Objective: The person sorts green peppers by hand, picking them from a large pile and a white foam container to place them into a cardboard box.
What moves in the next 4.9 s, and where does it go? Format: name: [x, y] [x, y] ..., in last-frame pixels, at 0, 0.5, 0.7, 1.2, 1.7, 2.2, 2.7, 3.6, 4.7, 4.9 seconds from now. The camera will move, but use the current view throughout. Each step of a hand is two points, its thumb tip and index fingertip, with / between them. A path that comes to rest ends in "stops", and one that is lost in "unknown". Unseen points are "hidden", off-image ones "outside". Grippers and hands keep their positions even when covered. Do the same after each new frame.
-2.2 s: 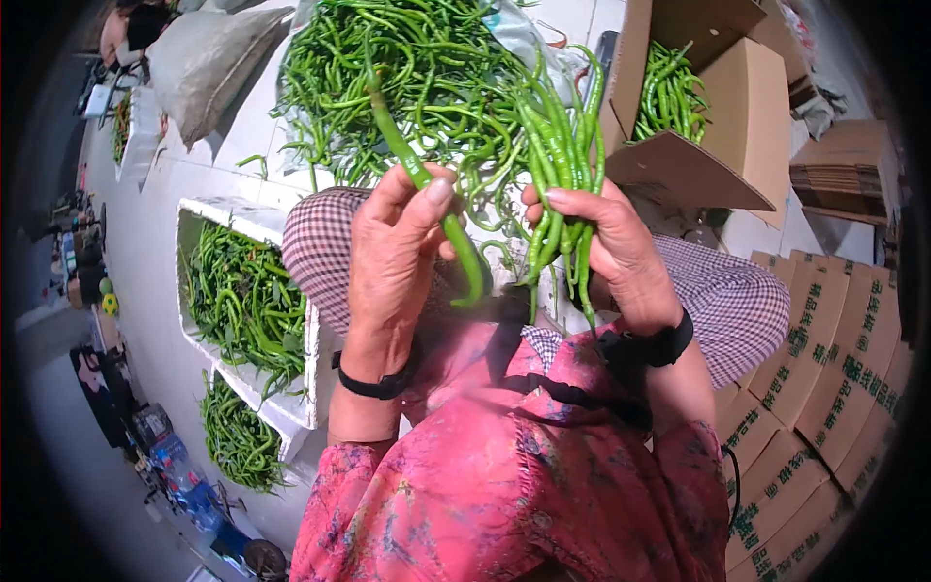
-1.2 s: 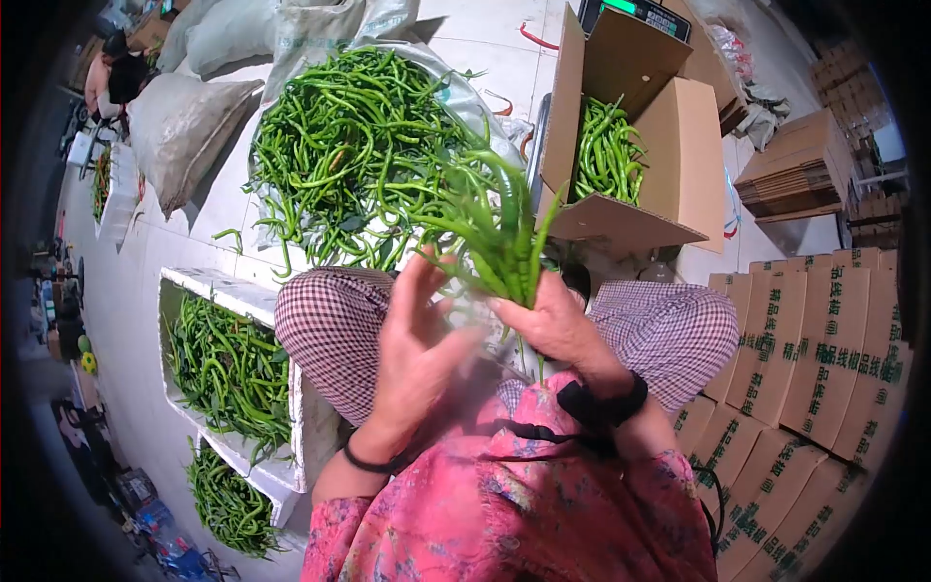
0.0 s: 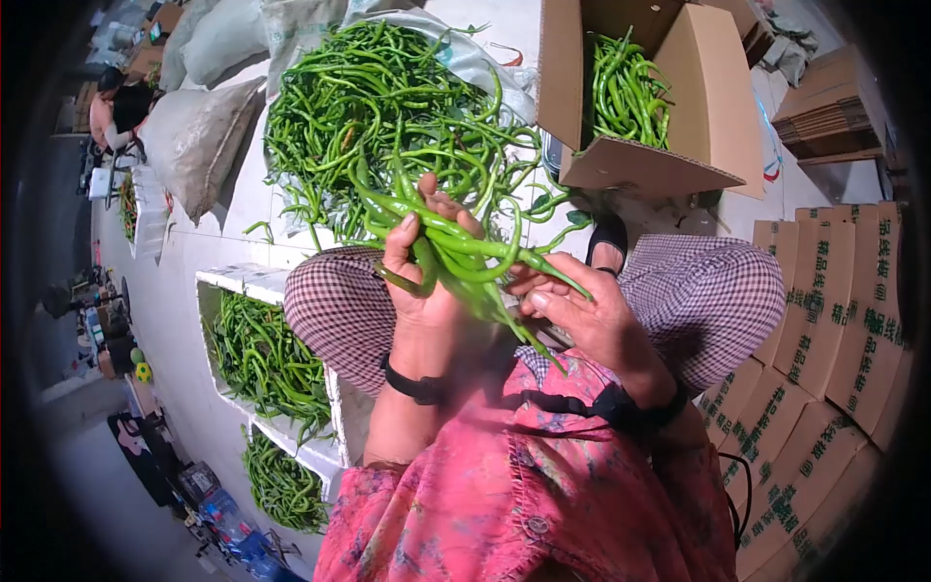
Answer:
bunch of long green peppers: [454, 247] [461, 241] [460, 243] [489, 213] [669, 65] [643, 93] [643, 93] hidden hidden hidden
bunch of curved green peppers: hidden hidden hidden hidden hidden hidden hidden hidden [452, 192] [469, 205]
left hand: [409, 222]/[428, 178] [471, 241]/[478, 176] [486, 238]/[474, 184] [534, 228]/[486, 166] [290, 206]/[294, 165] [393, 250]/[394, 242] [413, 246]/[414, 241] [438, 211]/[437, 208] [447, 215]/[436, 201] [467, 242]/[461, 215]
right hand: [535, 295]/[518, 271] [517, 275]/[508, 203] [503, 295]/[483, 220] [492, 293]/[493, 224] [695, 49]/[700, 43] [673, 87]/[661, 60] [629, 32]/[629, 30] [499, 241]/[503, 235] [444, 195]/[442, 202] [466, 210]/[460, 212]

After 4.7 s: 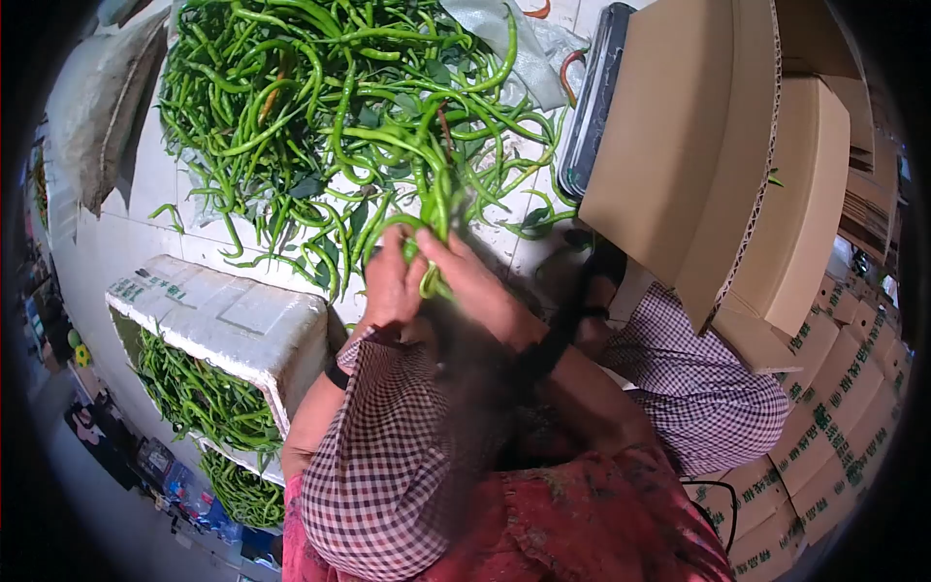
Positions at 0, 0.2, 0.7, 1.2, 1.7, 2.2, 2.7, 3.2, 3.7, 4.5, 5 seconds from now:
bunch of curved green peppers: [433, 218] [458, 242] [482, 243] [469, 306] [507, 290] [495, 263] [548, 274] [543, 256] stops
left hand: [424, 253]/[407, 230] [452, 295]/[444, 251] [417, 210]/[417, 199] [458, 188]/[440, 207] [378, 197]/[394, 189] [490, 257]/[498, 255] [480, 207]/[467, 196] [481, 268]/[481, 269] [492, 130]/[498, 108] [447, 190]/[444, 167] [459, 164]/[465, 153]
right hand: [425, 234]/[415, 228] [456, 258]/[445, 252] [485, 287]/[477, 264] [490, 346]/[480, 331] [533, 339]/[509, 312] [498, 309]/[491, 283] [535, 296]/[534, 276] [541, 267]/[516, 256] [532, 301]/[515, 270] [530, 304]/[520, 284] [527, 298]/[520, 272]

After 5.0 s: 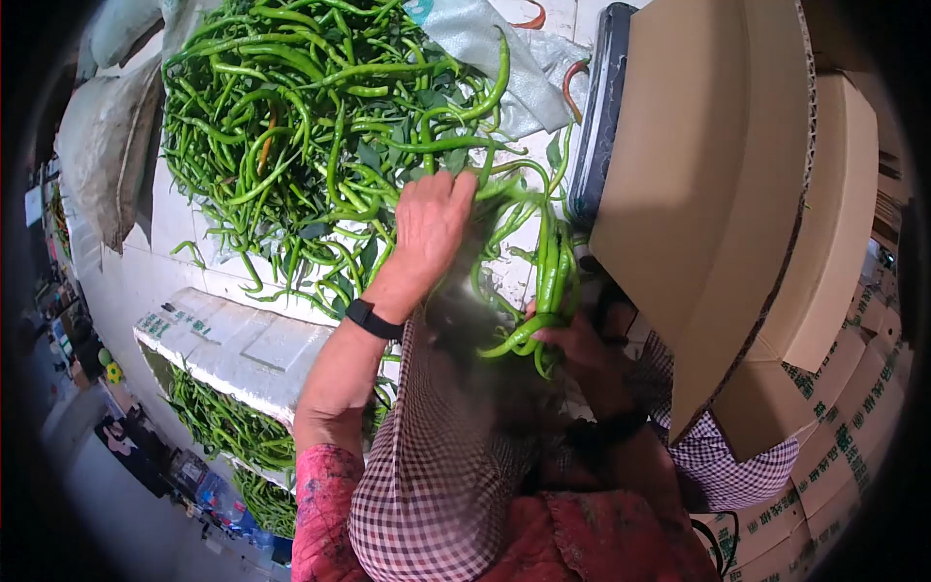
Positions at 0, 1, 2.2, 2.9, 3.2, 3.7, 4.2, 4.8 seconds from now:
bunch of curved green peppers: [550, 288] [545, 327] [642, 558] [615, 557] [621, 527] [646, 526] [649, 525] outside
handful of long green peppers: [451, 189] [312, 228] [449, 414] [491, 397] [490, 394] [495, 403] [417, 401] [376, 482]
left hand: [456, 205]/[461, 193] [275, 320]/[278, 228] [469, 563]/[468, 529] [543, 564]/[539, 524] [537, 558]/[540, 520] [552, 564]/[553, 520] [492, 539]/[479, 509] outside
right hand: [534, 339]/[528, 311] [537, 387]/[522, 339] [626, 580]/[609, 554] outside/[577, 551] [607, 565]/[596, 518] [627, 564]/[609, 521] [630, 563]/[619, 514] outside/[606, 569]

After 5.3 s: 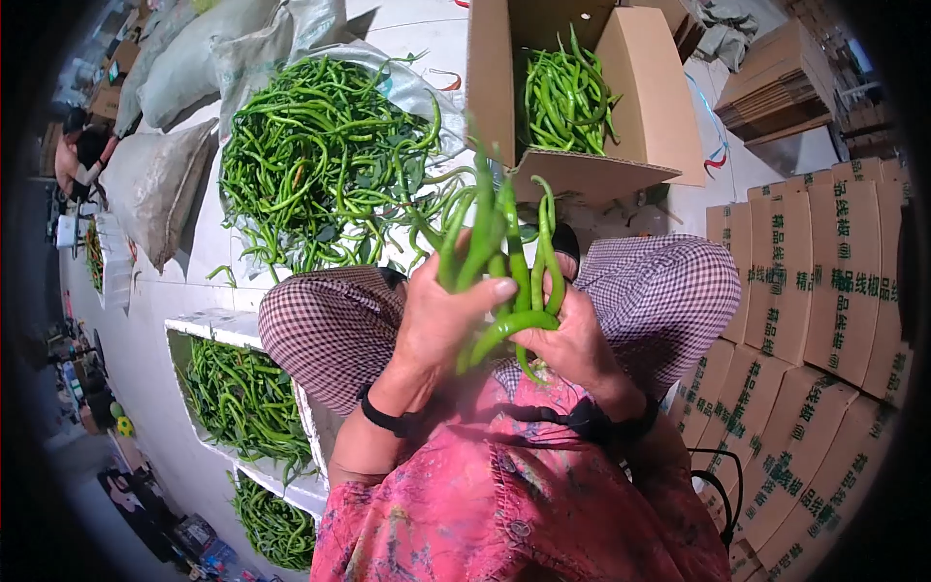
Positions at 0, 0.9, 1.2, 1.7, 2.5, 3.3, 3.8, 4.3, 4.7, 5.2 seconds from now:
bunch of curved green peppers: [527, 284] [698, 231] [697, 213] [699, 205] [679, 192] [596, 215] [704, 105] [637, 71] [590, 130] [563, 127]
handful of long green peppers: [473, 255] [387, 157] [424, 66] [558, 86] stops
left hand: [512, 284]/[488, 233] [409, 101]/[436, 68] [461, 6]/outside [664, 156]/[652, 140] [591, 201]/[602, 200] [541, 199]/[538, 172] [503, 183]/[504, 163] [301, 196]/[307, 177] [313, 245]/[315, 238] [369, 236]/[375, 231]
right hand: [505, 325]/[507, 276] [732, 232]/[690, 199] [726, 203]/[696, 170] [732, 192]/[698, 163] [712, 139]/[681, 133] [614, 246]/[573, 186] [705, 96]/[682, 72] [627, 47]/[611, 42] [602, 157]/[602, 137] [559, 96]/[573, 102]

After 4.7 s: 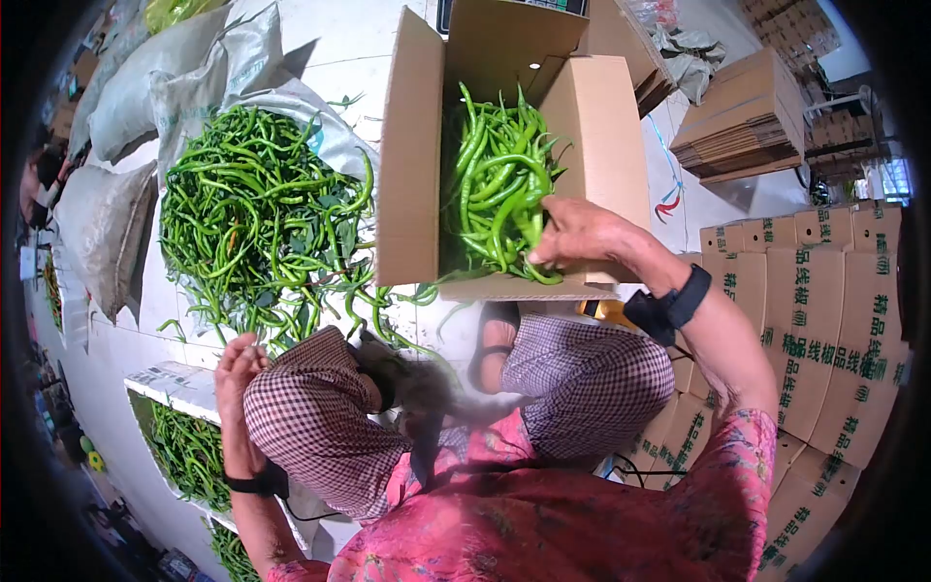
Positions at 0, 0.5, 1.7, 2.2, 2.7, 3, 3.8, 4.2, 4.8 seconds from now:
bunch of curved green peppers: [527, 215] [496, 219] [496, 219] hidden hidden hidden hidden hidden hidden
bunch of slender green peppers: hidden hidden hidden [410, 323] [397, 307] [388, 304] [423, 316] [401, 318] [400, 316]
left hand: [248, 348]/[250, 338] [298, 346]/[304, 339] [345, 315]/[347, 299] [337, 323]/[341, 301] [325, 313]/[321, 303] [357, 336]/[366, 324] [378, 350]/[379, 340] [386, 347]/[387, 339] [369, 312]/[358, 315]
right hand: [535, 260]/[538, 227] [491, 190]/[507, 194] [403, 406]/[389, 381] [411, 321]/[421, 319] [387, 303]/[385, 302] [379, 293]/[378, 295] [414, 331]/[425, 333] [393, 331]/[394, 335] [393, 312]/[392, 321]

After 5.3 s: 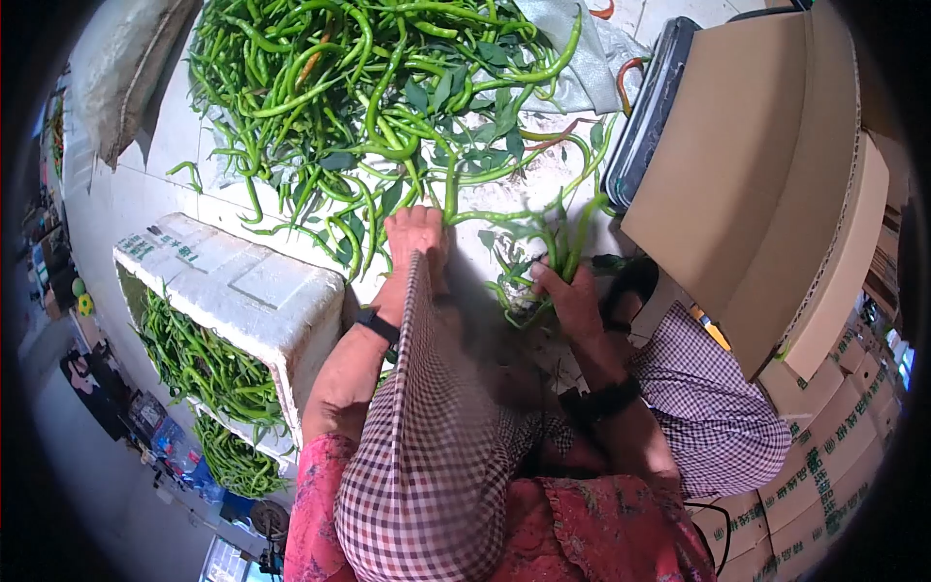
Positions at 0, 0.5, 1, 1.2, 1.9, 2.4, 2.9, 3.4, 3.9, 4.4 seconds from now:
bunch of slender green peppers: [560, 255] [555, 255] [577, 256] [575, 249] [578, 265] [588, 272] [617, 242] [604, 249] [605, 256] [611, 260]
left hand: [435, 231]/[434, 223] [528, 293]/[542, 264] [496, 245]/[505, 226] [436, 169]/[438, 138] [497, 158]/[508, 134] [542, 100]/[541, 60] [464, 139]/[456, 144] [448, 189]/[454, 164] [504, 294]/[514, 272] [495, 226]/[508, 211]
right hand: [541, 266]/[541, 266] [535, 269]/[528, 263] [556, 274]/[555, 261] [552, 280]/[552, 263] [555, 293]/[558, 284] [576, 318]/[583, 294] [585, 264]/[584, 244] [574, 286]/[591, 265] [585, 290]/[591, 277] [584, 288]/[590, 277]

